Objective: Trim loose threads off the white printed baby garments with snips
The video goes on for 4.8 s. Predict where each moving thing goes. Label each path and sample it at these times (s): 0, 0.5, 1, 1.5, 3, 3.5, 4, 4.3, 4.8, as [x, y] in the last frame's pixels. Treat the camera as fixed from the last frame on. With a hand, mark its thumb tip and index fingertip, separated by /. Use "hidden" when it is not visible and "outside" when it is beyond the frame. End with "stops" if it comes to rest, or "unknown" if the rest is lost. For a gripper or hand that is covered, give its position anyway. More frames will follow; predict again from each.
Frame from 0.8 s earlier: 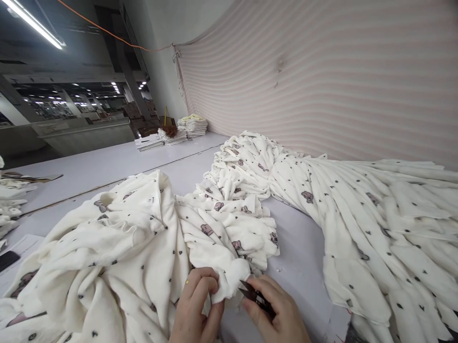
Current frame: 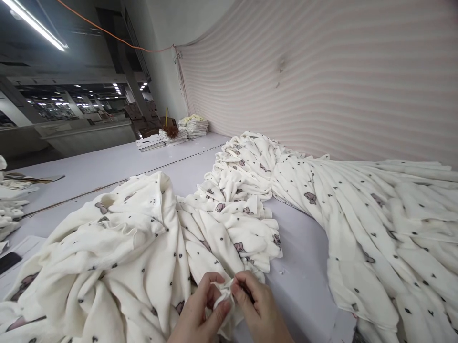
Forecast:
black thread snips: [247, 292] [245, 298] [250, 277] [261, 275] [263, 313] [238, 289] [243, 291] [243, 294] [256, 276]
white printed baby garment: [217, 281] [217, 279] [178, 287] hidden hidden hidden hidden hidden hidden
white printed baby garment: hidden hidden [225, 256] [233, 272] [227, 271] [218, 269] [215, 274] [217, 280] [203, 283]
left hand: [231, 298]/[228, 294] [226, 287]/[228, 293] [190, 266]/[190, 274] [229, 293]/[238, 280] [224, 301]/[234, 302] [219, 279]/[219, 287] [221, 280]/[221, 289] [223, 284]/[224, 290] unknown
right hand: [231, 285]/[231, 294] [232, 295]/[225, 291] [248, 281]/[247, 273] [252, 266]/[249, 282] [254, 304]/[245, 298] [225, 286]/[223, 284] [230, 293]/[227, 278] [230, 289]/[223, 286] [241, 281]/[239, 264]

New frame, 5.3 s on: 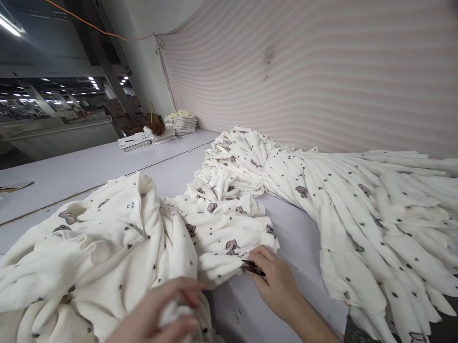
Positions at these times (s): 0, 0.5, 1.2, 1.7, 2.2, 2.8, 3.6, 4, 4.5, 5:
black thread snips: [253, 268] [282, 274] [272, 275] [273, 297] [270, 299] [260, 301] [259, 309] [249, 292] [246, 292] [246, 296]
white printed baby garment: [222, 257] [242, 276] [243, 281] [237, 286] [238, 276] [236, 283] [239, 286] [226, 306] [226, 309] [226, 311]
left hand: [205, 322]/[214, 285] [222, 259]/[221, 265] [233, 275]/[233, 280] [229, 284]/[226, 288] [238, 303]/[236, 302] [224, 305]/[235, 304] [225, 307]/[236, 314] [231, 285]/[227, 292] [227, 284]/[227, 290] [231, 291]/[227, 297]
right hand: [250, 268]/[250, 276] [269, 272]/[261, 259] [259, 275]/[256, 266] [255, 294]/[260, 298] [255, 288]/[255, 300] [250, 301]/[239, 292] [256, 310]/[246, 310] [238, 296]/[235, 285] [233, 290]/[232, 292] [236, 287]/[227, 287]

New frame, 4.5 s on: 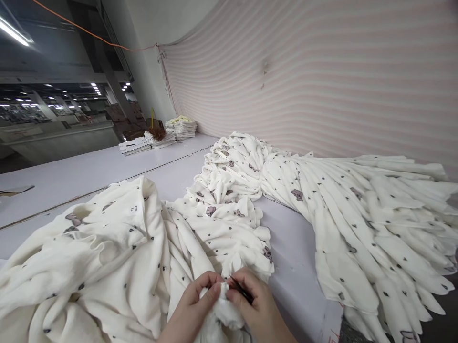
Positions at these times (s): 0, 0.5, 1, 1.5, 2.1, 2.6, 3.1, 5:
black thread snips: [243, 291] [243, 295] [245, 300] [245, 293] [276, 252] [272, 270] [266, 299] [267, 271]
white printed baby garment: hidden hidden hidden hidden [247, 259] [244, 268] [239, 276] hidden
left hand: [224, 283]/[224, 289] [228, 289]/[224, 296] [226, 281]/[225, 289] [228, 290]/[225, 291] [238, 295]/[243, 265] [242, 280]/[242, 278] [229, 296]/[237, 299] unknown
right hand: [230, 289]/[229, 291] [233, 287]/[224, 287] [237, 301]/[231, 285] [237, 291]/[233, 289] [265, 251]/[261, 251] [259, 262]/[258, 268] [258, 294]/[252, 289] [266, 272]/[262, 272]

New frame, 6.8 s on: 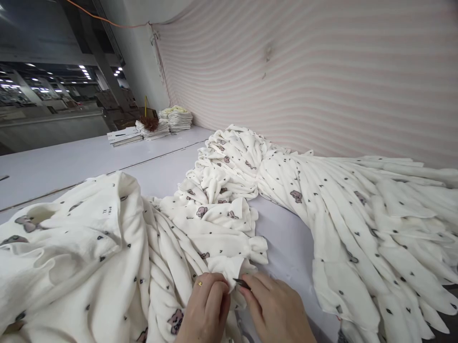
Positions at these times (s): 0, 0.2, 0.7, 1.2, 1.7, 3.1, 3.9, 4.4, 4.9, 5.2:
black thread snips: [243, 284] [256, 284] [247, 282] [245, 275] [242, 283] [289, 260] [255, 281] [261, 279] [273, 258] [272, 266]
white printed baby garment: [228, 274] [230, 273] [223, 285] [225, 290] [224, 296] [237, 283] [230, 280] [231, 282] [239, 297] [244, 306]
white printed baby garment: hidden hidden [238, 247] [238, 247] [238, 247] [238, 247] [238, 247] [238, 247] [237, 258] [241, 257]
left hand: [222, 290]/[231, 299] [227, 282]/[227, 288] [221, 272]/[222, 271] [230, 277]/[229, 283] [231, 278]/[231, 278] [228, 261]/[225, 271] [226, 256]/[222, 263] [226, 265]/[223, 270] unknown
right hand: [247, 287]/[241, 282] [242, 287]/[239, 275] [232, 278]/[228, 278] [234, 273]/[234, 278] [233, 281]/[230, 283] [279, 252]/[275, 257] [247, 277]/[241, 281] [252, 270]/[247, 272] [265, 260]/[263, 261] [262, 265]/[258, 255]

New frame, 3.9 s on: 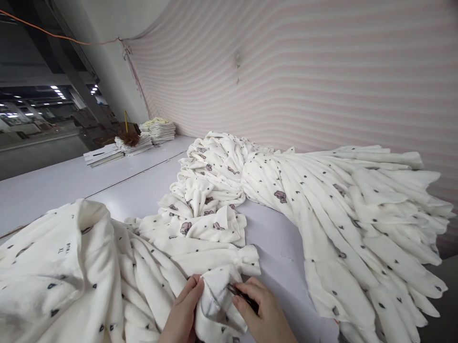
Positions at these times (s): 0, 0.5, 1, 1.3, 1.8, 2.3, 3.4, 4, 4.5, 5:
black thread snips: [245, 298] [250, 294] [262, 268] [261, 277] [251, 267] hidden [241, 291] [248, 287] [236, 276] [241, 279]
white printed baby garment: [218, 301] [220, 304] [229, 320] [235, 330] [235, 330] [235, 330] hidden hidden hidden hidden
white printed baby garment: [228, 258] [228, 258] [227, 272] [230, 271] [226, 280] [235, 282] [223, 273] [226, 284] [223, 293] [226, 301]
left hand: [210, 276]/[207, 285] [210, 286]/[209, 292] unknown
right hand: [236, 295]/[231, 300] [240, 286]/[236, 289] [255, 271]/[252, 273] [251, 278]/[246, 267] [242, 263]/[245, 270] unknown

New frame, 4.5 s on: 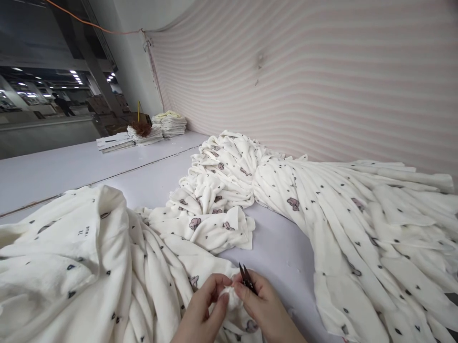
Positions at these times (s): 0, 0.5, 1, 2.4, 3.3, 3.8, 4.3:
black thread snips: [248, 280] [253, 283] [252, 294] [243, 263] [228, 277] [223, 284] [216, 285]
white printed baby garment: [230, 295] [234, 304] [230, 300] hidden hidden hidden hidden
white printed baby garment: hidden hidden hidden [215, 264] [205, 287] [207, 295] [201, 303]
left hand: [229, 289]/[232, 285] [237, 291]/[236, 299] [235, 283]/[231, 298] [212, 274]/[222, 269] [203, 283]/[209, 286] [199, 286]/[208, 273] [197, 282]/[206, 281]
right hand: [234, 279]/[235, 288] [242, 280]/[243, 290] [240, 296]/[234, 302] [232, 265]/[226, 256] [211, 268]/[215, 281] [212, 280]/[209, 274] [204, 287]/[204, 276]

